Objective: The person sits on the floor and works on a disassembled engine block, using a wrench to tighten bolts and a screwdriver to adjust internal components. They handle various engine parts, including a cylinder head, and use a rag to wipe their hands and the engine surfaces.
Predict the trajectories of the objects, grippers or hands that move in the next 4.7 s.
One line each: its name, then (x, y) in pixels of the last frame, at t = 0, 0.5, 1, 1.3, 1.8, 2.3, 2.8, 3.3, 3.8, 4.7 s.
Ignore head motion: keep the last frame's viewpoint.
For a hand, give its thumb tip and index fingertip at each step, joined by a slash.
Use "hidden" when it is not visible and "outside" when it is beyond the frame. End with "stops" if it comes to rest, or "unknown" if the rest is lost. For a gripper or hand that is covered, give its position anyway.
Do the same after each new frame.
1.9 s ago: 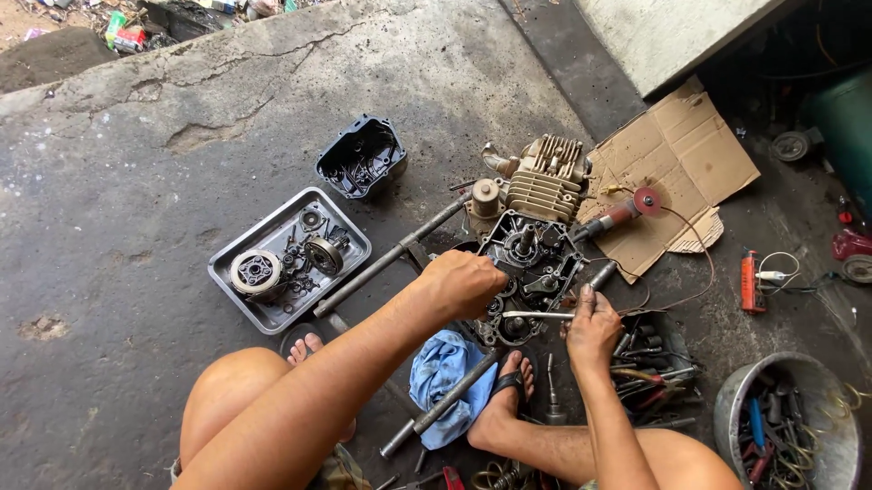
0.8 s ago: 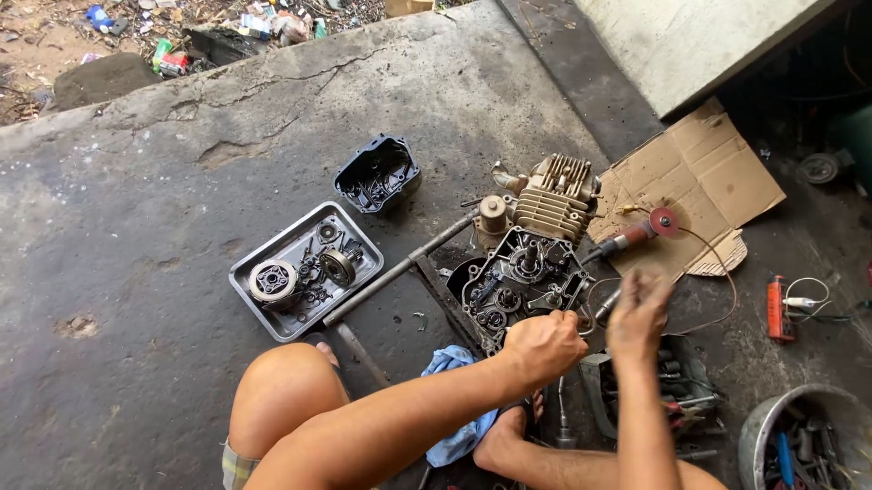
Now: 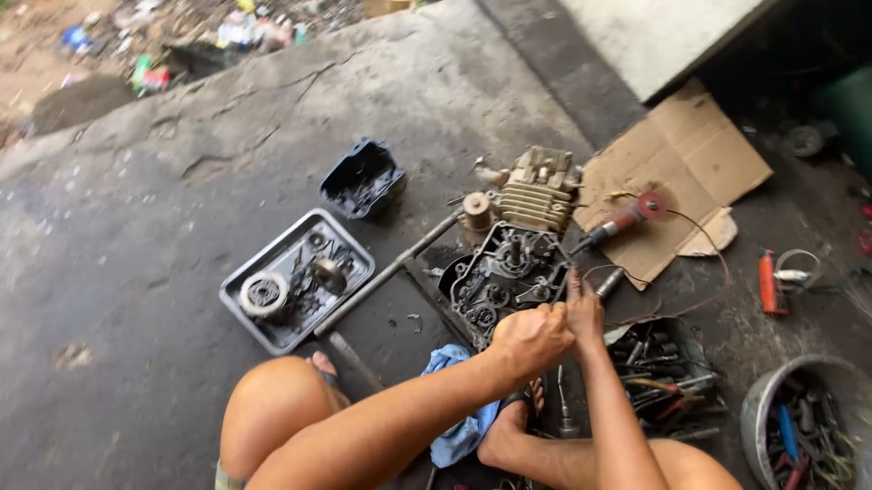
metal socket wrench: hidden (568, 302) (538, 320) (536, 321) (540, 323) (541, 333) (510, 364) (490, 358) (518, 378) (491, 354)
left hand: (554, 338)/(549, 331) (555, 328)/(549, 321) (470, 296)/(466, 301) (470, 302)/(463, 309) (482, 326)/(476, 326) (473, 315)/(468, 320) (479, 322)/(475, 326) (488, 329)/(489, 320) (490, 337)/(489, 326) (496, 350)/(494, 322)
right hand: (572, 272)/(579, 274) (566, 297)/(554, 316) (554, 314)/(564, 317) (552, 306)/(558, 315) (554, 314)/(569, 319) (553, 332)/(566, 336) (511, 383)/(521, 375) (474, 378)/(491, 379) (512, 385)/(513, 378) (494, 398)/(500, 374)

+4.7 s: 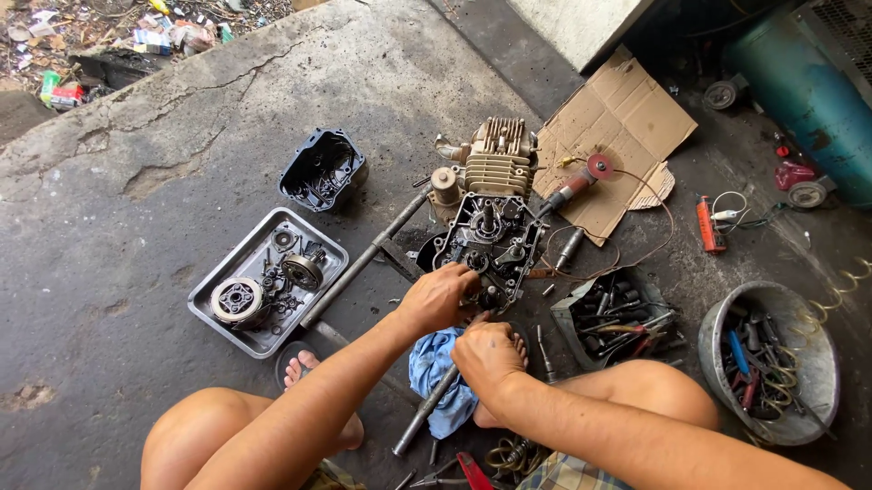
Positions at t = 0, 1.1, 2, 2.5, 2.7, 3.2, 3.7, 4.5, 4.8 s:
metal socket wrench: (477, 320) (520, 285) (525, 317) (572, 245) (569, 232) (566, 225) (578, 220) (599, 332) hidden
small dark engine gear part: hidden (484, 300) (487, 302) (476, 299) (436, 278) hidden hidden hidden hidden
left hand: (481, 315)/(476, 290) (480, 318)/(486, 294) (484, 326)/(483, 293) (479, 318)/(487, 294) (451, 302)/(456, 278) (265, 306)/(256, 296) (326, 251)/(326, 237) (447, 250)/(443, 243) (441, 203)/(438, 198)
right hand: (486, 360)/(488, 336) (534, 301)/(526, 288) (540, 317)/(537, 319) (589, 256)/(580, 253) (590, 245)/(583, 243) (589, 238)/(580, 237) (598, 233)/(590, 232) (601, 322)/(613, 313) (528, 250)/(532, 243)

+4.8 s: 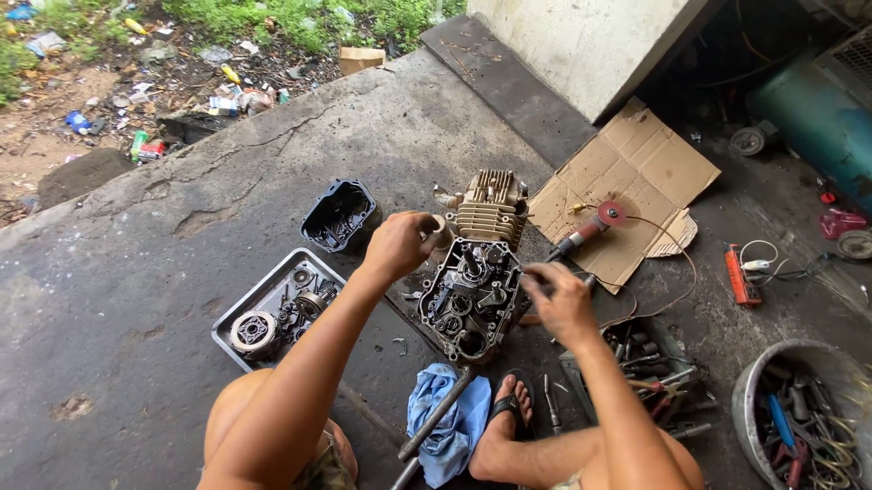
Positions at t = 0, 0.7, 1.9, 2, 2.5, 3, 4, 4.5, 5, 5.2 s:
motorcycle engine block: (476, 271) (466, 261) (480, 258) (480, 258) (471, 249) (480, 264) (468, 261) (471, 257) stops
left hand: (439, 238)/(437, 233) (439, 237)/(424, 206) (466, 222)/(463, 207) (468, 220)/(467, 201) (477, 208)/(483, 188) (503, 217)/(508, 204) (517, 218)/(522, 213) (517, 217)/(523, 215) (526, 224)/(533, 219) (530, 231)/(546, 218)
right hand: (523, 281)/(529, 275) (458, 251)/(465, 242) (496, 207)/(487, 237) (509, 205)/(496, 233) (547, 223)/(523, 240) (564, 245)/(540, 256) (518, 273)/(518, 276) (512, 293)/(511, 288) (508, 293)/(509, 291) (604, 248)/(608, 238)

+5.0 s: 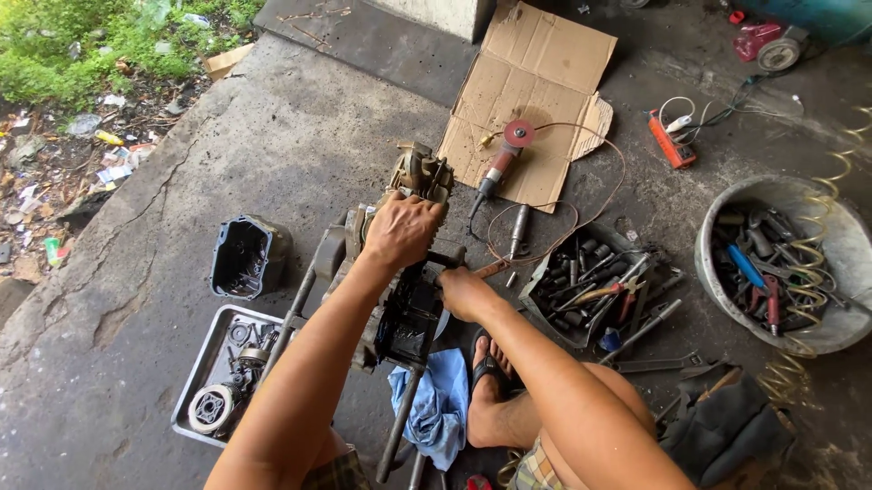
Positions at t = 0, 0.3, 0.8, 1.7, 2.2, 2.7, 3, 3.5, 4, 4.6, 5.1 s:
motorcycle engine block: (398, 265) (386, 272) (416, 220) stops
blue rag: (431, 406) (431, 406) (431, 406) (510, 346) (522, 357) (498, 367) (481, 379) (474, 382) (485, 386) (494, 380) (505, 373)
round metal basin of tools: (786, 264) (786, 264) (786, 264) (786, 264) (786, 264) (786, 264) (786, 264) (840, 286) (790, 305) (763, 297) (763, 297)
right hand: (444, 297)/(446, 292) (501, 231)/(505, 214) (506, 379)/(499, 365) (510, 382)/(489, 376) (546, 380)/(515, 376) (587, 374)/(567, 372) (713, 322)/(740, 319) (739, 324)/(757, 328) (735, 325)/(743, 322) (720, 349)/(736, 339) (729, 346)/(742, 352)

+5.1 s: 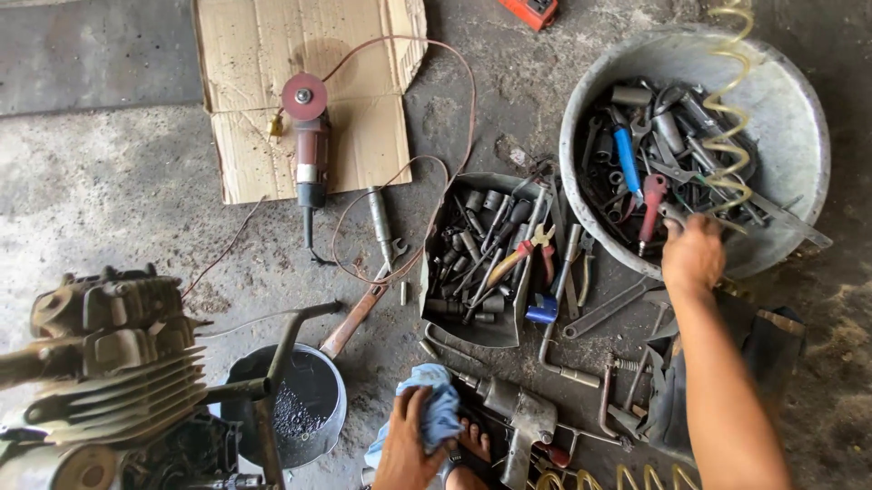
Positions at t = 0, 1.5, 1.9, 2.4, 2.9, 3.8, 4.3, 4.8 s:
motorcycle engine block: (116, 406) (116, 406) (116, 406) (104, 489) (98, 476) (116, 475) (120, 440) (111, 475)
tubular spark plug socket: (674, 218) (202, 283) (189, 287) (189, 287) (189, 287) (202, 285) (202, 278) (223, 270)
long metal screwdriver: hidden hidden (418, 271) (453, 219) (340, 276) (273, 308) (248, 277) (230, 231)
left hand: (449, 440)/(425, 389) (77, 387)/outside (71, 388)/outside (62, 385)/outside (67, 384)/(8, 358) (87, 382)/(54, 409) (79, 400)/(60, 381) (72, 399)/(52, 397)
right hand: (664, 222)/(682, 221) (206, 289)/(207, 267) (426, 271)/(420, 249) (437, 199)/(439, 196) (325, 267)/(323, 275) (277, 335)/(290, 338) (250, 300)/(281, 291) (191, 213)/(173, 197)

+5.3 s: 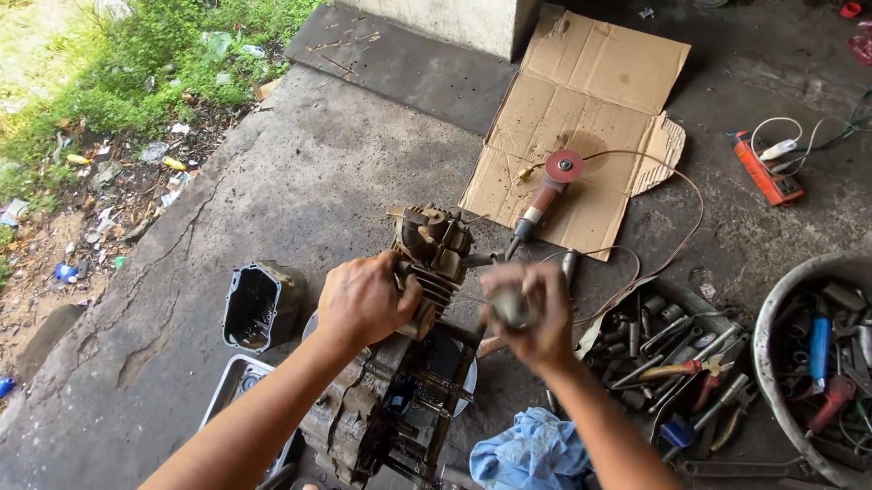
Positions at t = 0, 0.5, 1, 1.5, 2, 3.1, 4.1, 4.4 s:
tubular spark plug socket: (480, 260) (486, 252) (485, 258) (487, 260) (484, 260) (476, 263) (480, 266) (487, 277)
long metal screwdriver: (504, 297) (500, 269) (498, 268) (635, 338) hidden hidden hidden hidden
right hand: (489, 307)/(509, 282) (497, 279)/(505, 269) (496, 278)/(496, 267) (601, 334)/(619, 347) (490, 246)/(490, 250) (488, 258)/(482, 255) stops

